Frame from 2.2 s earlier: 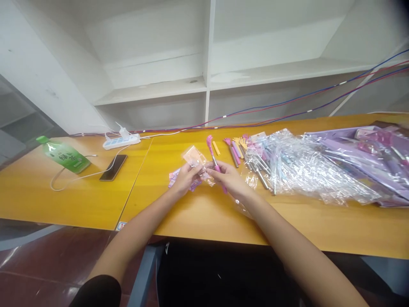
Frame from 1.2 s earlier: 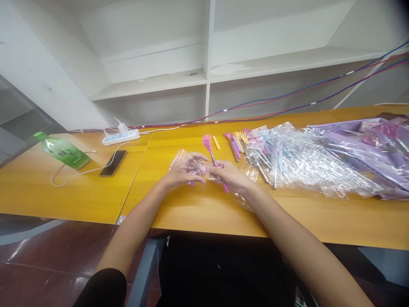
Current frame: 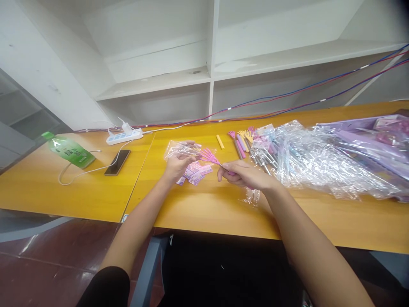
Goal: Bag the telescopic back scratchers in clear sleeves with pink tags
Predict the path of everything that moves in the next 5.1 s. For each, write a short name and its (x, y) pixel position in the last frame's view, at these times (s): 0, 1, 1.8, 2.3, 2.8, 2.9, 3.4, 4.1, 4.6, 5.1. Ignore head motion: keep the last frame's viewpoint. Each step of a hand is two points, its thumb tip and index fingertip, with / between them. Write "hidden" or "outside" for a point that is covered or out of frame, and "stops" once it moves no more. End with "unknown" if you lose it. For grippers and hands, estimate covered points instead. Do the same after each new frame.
pink telescopic back scratcher: (224, 168) (216, 168) (203, 150) (202, 151) (192, 156) (188, 154) (195, 144) (189, 149) (199, 151) (205, 147)
clear plastic sleeve: (181, 151) (194, 156) (178, 145) (179, 147) (177, 149) (177, 148) (192, 140) (187, 146) (197, 146) (202, 141)
left hand: (197, 158)/(193, 144) (212, 168)/(207, 161) (188, 151)/(188, 148) (197, 154)/(193, 150) (205, 161)/(199, 154) (202, 159)/(196, 152) (221, 178)/(216, 168) (197, 150)/(200, 153) (209, 161)/(210, 163) (214, 167)/(215, 164)
right hand: (221, 164)/(221, 181) (212, 169)/(213, 175) (222, 155)/(219, 160) (220, 157)/(217, 162) (209, 169)/(210, 166) (211, 167)/(208, 165) (209, 169)/(210, 166) (213, 170)/(204, 167) (209, 169)/(211, 169) (212, 161)/(216, 158)

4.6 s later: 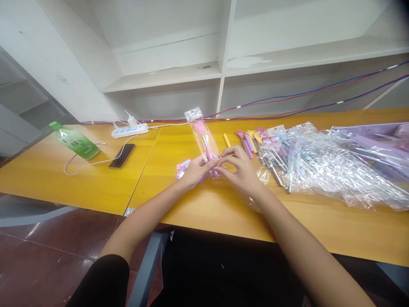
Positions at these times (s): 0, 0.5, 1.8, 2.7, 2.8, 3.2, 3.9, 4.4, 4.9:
pink telescopic back scratcher: (206, 148) (212, 145) (216, 196) (231, 168) (237, 164) (238, 160) (227, 171) (216, 197) (214, 196)
clear plastic sleeve: (204, 142) (210, 138) (216, 191) (232, 167) (239, 161) (241, 156) (230, 165) (216, 190) (214, 191)
left hand: (216, 159)/(216, 161) (221, 166)/(222, 162) (203, 148)/(202, 149) (216, 178)/(225, 171) (220, 189)/(231, 181) (228, 184)/(225, 173) (222, 171)/(229, 169) (203, 148)/(195, 149) (209, 153)/(210, 144)
right hand: (215, 167)/(217, 168) (219, 159)/(223, 156) (204, 179)/(213, 185) (234, 145)/(236, 156) (244, 140)/(240, 150) (238, 145)/(237, 154) (226, 152)/(232, 164) (203, 181)/(216, 185) (202, 179)/(213, 185)

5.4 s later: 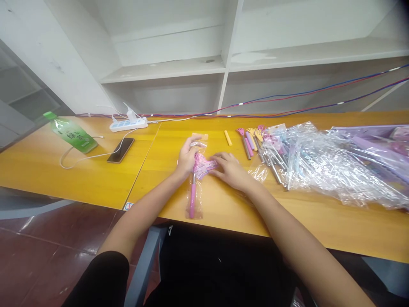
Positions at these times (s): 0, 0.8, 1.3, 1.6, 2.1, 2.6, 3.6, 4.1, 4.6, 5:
pink telescopic back scratcher: (194, 185) (197, 197) (199, 201) (200, 200) (199, 208) (200, 208) (200, 215) (200, 208) (208, 197) (209, 202)
clear plastic sleeve: (196, 179) (199, 193) (201, 196) (201, 195) (201, 202) (201, 202) (201, 208) (201, 202) (209, 193) (210, 196)
pink paper tag: hidden (233, 154) (225, 149) (219, 155) (213, 160) (214, 161) (212, 170) (208, 167) (216, 158) (216, 156)
left hand: (198, 150)/(202, 139) (211, 161)/(215, 151) (211, 154)/(221, 153) (205, 150)/(218, 150) (213, 154)/(216, 152) (213, 156)/(215, 149) (217, 159)/(211, 149) (211, 150)/(204, 144) (216, 156)/(218, 150) (218, 157)/(206, 158)
right hand: (210, 168)/(209, 160) (233, 146)/(238, 145) (227, 149)/(236, 147) (221, 154)/(224, 153) (218, 158)/(220, 158) (219, 160)/(220, 162) (213, 164)/(216, 162) (213, 161)/(217, 157) (223, 154)/(219, 157) (218, 158)/(228, 156)

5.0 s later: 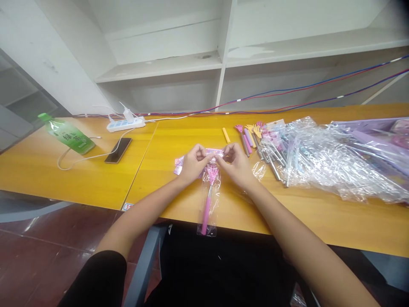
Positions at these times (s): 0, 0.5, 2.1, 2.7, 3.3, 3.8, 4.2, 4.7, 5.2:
pink telescopic back scratcher: (208, 200) (210, 193) hidden (386, 150) stops
clear plastic sleeve: (210, 194) (210, 187) hidden (384, 149) stops
pink paper tag: (214, 154) (207, 149) hidden hidden hidden hidden hidden hidden hidden
clear plastic sleeve: (255, 176) (255, 176) (255, 176) (255, 176) (254, 178) (237, 179) (208, 191) (216, 159) (251, 152)
left hand: (216, 155)/(204, 157) (202, 147)/(198, 151) (198, 151)/(198, 147) (213, 169)/(219, 173) (214, 172)/(220, 175) (229, 179)/(237, 166) (215, 167)/(222, 158) (205, 145)/(204, 137) (216, 157)/(220, 145)
right hand: (215, 156)/(225, 154) (215, 155)/(219, 154) (341, 108)/(343, 112) (267, 136)/(277, 131) (251, 146)/(257, 137) (241, 139)/(241, 142) (223, 157)/(221, 153) (240, 147)/(237, 152) (271, 136)/(281, 124)

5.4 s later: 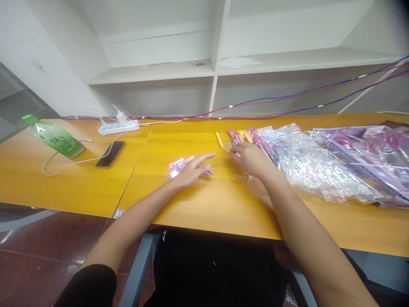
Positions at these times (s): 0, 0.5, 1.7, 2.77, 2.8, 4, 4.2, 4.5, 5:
pink telescopic back scratcher: (234, 141) (233, 145) (215, 147) (235, 150) (235, 150) (244, 151) (225, 147) (222, 154) (220, 157)
yellow handle grip: (219, 140) (219, 140) (204, 146) (191, 150) stops
left hand: (211, 165)/(215, 156) (212, 166)/(216, 158) (210, 159)/(211, 158) (214, 167)/(213, 171) (214, 166)/(214, 171) (211, 162)/(212, 162) (202, 156)/(204, 153) (198, 153)/(199, 156) (190, 149)/(194, 158)
right hand: (237, 151)/(234, 152) (236, 153)/(240, 153) (218, 159)/(218, 164) (231, 145)/(228, 152) (230, 145)/(228, 153) (227, 149)/(220, 156) (259, 133)/(245, 141) (245, 137)/(246, 151) (238, 143)/(238, 156)

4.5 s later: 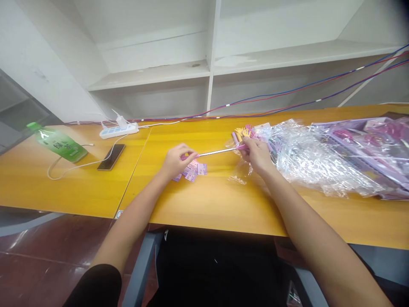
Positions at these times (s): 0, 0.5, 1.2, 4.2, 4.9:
pink telescopic back scratcher: (214, 153) (211, 156) (209, 164) (235, 179) (214, 175)
left hand: (196, 153)/(197, 156) (187, 149)/(191, 159) (203, 167)/(203, 167) (149, 169)/(150, 174) (189, 174)/(192, 177)
right hand: (241, 136)/(243, 150) (233, 142)/(235, 155) (221, 166)/(221, 172) (346, 184)/(353, 193) (241, 171)/(238, 175)

